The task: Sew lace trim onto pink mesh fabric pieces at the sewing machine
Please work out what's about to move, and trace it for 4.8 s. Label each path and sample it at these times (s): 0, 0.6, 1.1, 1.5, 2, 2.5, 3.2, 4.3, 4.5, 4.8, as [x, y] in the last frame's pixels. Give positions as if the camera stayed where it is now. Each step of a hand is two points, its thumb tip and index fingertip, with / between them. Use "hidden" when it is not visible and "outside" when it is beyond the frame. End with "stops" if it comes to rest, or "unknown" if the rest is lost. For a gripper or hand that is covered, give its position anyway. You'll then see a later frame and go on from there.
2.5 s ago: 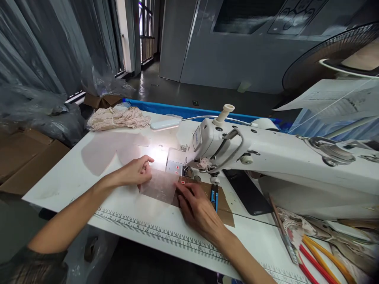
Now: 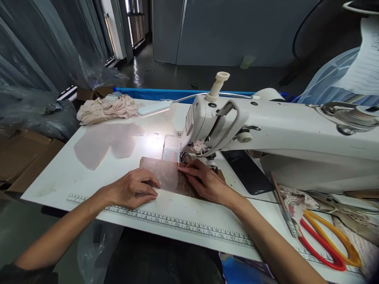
pink mesh fabric piece: [162, 175] [163, 175] [161, 174] [163, 177] [161, 171] [160, 175] [163, 176] [171, 175] stops
left hand: [155, 196]/[157, 199] [159, 195]/[162, 197] [158, 186]/[163, 189] [161, 190]/[165, 190] [155, 168]/[155, 169] [161, 200]/[165, 202] [162, 198]/[165, 199] [177, 167]/[177, 160] stops
right hand: [188, 174]/[176, 168] [187, 177]/[174, 172] [187, 178]/[175, 171] [191, 177]/[179, 170] [183, 194]/[168, 193] [184, 177]/[172, 170] [190, 178]/[175, 173] [189, 178]/[178, 173] stops

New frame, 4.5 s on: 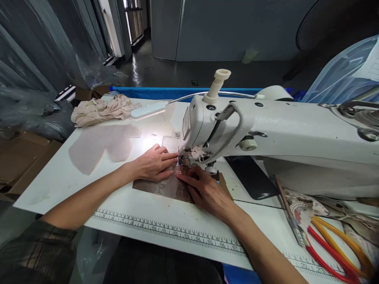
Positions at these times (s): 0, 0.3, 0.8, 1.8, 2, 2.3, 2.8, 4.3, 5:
pink mesh fabric piece: [169, 181] [169, 182] [167, 182] [171, 182] [171, 182] [171, 182] [170, 183] [170, 173] [169, 160]
left hand: [174, 171]/[177, 161] [174, 172]/[177, 161] [176, 172]/[177, 161] [176, 173]/[178, 161] [176, 173]/[178, 161] [176, 173]/[178, 161] [175, 176]/[175, 175] [171, 183]/[171, 179] [172, 181]/[177, 169]

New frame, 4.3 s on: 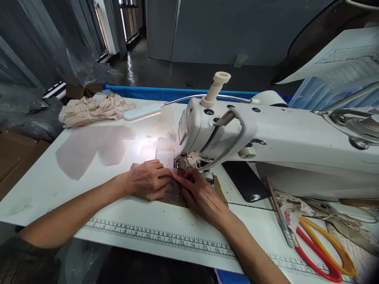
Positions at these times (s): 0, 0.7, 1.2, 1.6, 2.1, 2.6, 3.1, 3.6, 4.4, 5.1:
pink mesh fabric piece: [165, 177] [164, 163] [162, 159] [161, 156] [157, 159] [145, 177] stops
pink mesh fabric piece: [113, 145] [113, 145] [113, 145] [113, 145] [113, 145] [113, 145] [126, 145] [113, 149] [127, 142] [132, 146]
left hand: [165, 187]/[166, 182] [167, 184]/[171, 171] [168, 179]/[170, 167] [166, 172]/[170, 164] [168, 173]/[169, 159] [144, 138]/[152, 138] [151, 140]/[142, 142] [120, 130]/[122, 128] [118, 126]/[117, 130] [132, 133]/[135, 131]
right hand: [183, 183]/[172, 173] [182, 183]/[171, 172] [190, 177]/[180, 173] [192, 169]/[186, 172] [200, 170]/[195, 171] [202, 177]/[192, 176] [182, 200]/[168, 191] [126, 151]/[122, 137] unknown

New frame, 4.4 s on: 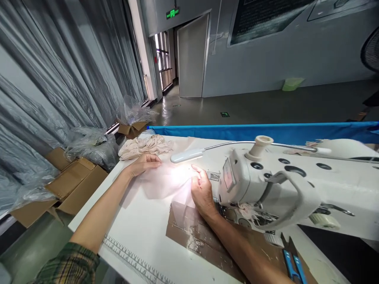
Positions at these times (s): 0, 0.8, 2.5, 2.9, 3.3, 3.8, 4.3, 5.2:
pink mesh fabric piece: [186, 210] [186, 210] [198, 237] [197, 234] [197, 229] [195, 227] stops
pink mesh fabric piece: [166, 178] [171, 184] [153, 181] stops
red and yellow handled scissors: hidden hidden hidden outside outside [238, 280] [238, 280] [230, 272]
left hand: [162, 165]/[159, 167] [173, 172]/[175, 169] [193, 255]/[200, 220] [194, 249]/[200, 218] [196, 247]/[200, 215] [193, 241]/[195, 204] [193, 241]/[193, 204] [194, 245]/[194, 204]

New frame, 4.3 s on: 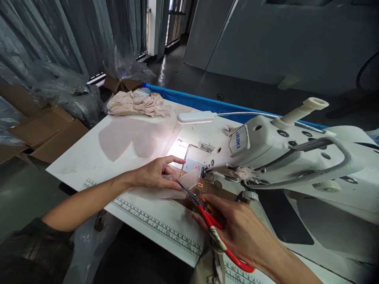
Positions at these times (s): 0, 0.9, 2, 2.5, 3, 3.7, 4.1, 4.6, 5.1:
pink mesh fabric piece: [187, 181] [186, 181] [170, 186] [169, 187] [170, 188] [169, 189] [169, 190] [171, 187] [165, 183]
red and yellow handled scissors: [208, 216] [204, 212] [200, 193] [200, 202] [200, 204] [198, 205] [200, 208] [233, 231] [273, 254]
left hand: [182, 191]/[185, 164] [183, 194]/[185, 164] [177, 184]/[182, 162] [177, 185]/[180, 157] [177, 186]/[180, 156] [176, 191]/[181, 161] [175, 192]/[182, 163] [169, 190]/[178, 159] [173, 180]/[176, 155]
right hand: [196, 212]/[201, 213] [193, 205]/[198, 207] [190, 190]/[186, 177] [191, 199]/[192, 184] [192, 197]/[192, 194] [191, 196]/[195, 198] [194, 197]/[197, 201] [223, 229]/[224, 207] [268, 246]/[273, 229]

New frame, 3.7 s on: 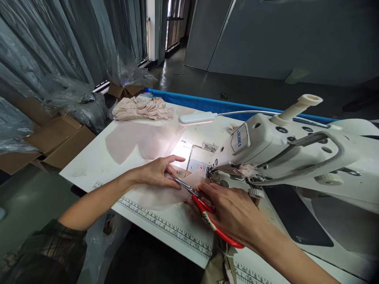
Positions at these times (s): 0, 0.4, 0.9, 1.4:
red and yellow handled scissors: [204, 205] [206, 208] [241, 231] [286, 255]
left hand: [181, 191]/[186, 162] [181, 192]/[186, 164] [175, 190]/[182, 160] [178, 181]/[180, 157]
right hand: [197, 196]/[201, 199] [200, 197]/[203, 202] [231, 228]/[231, 206] [280, 246]/[285, 228]

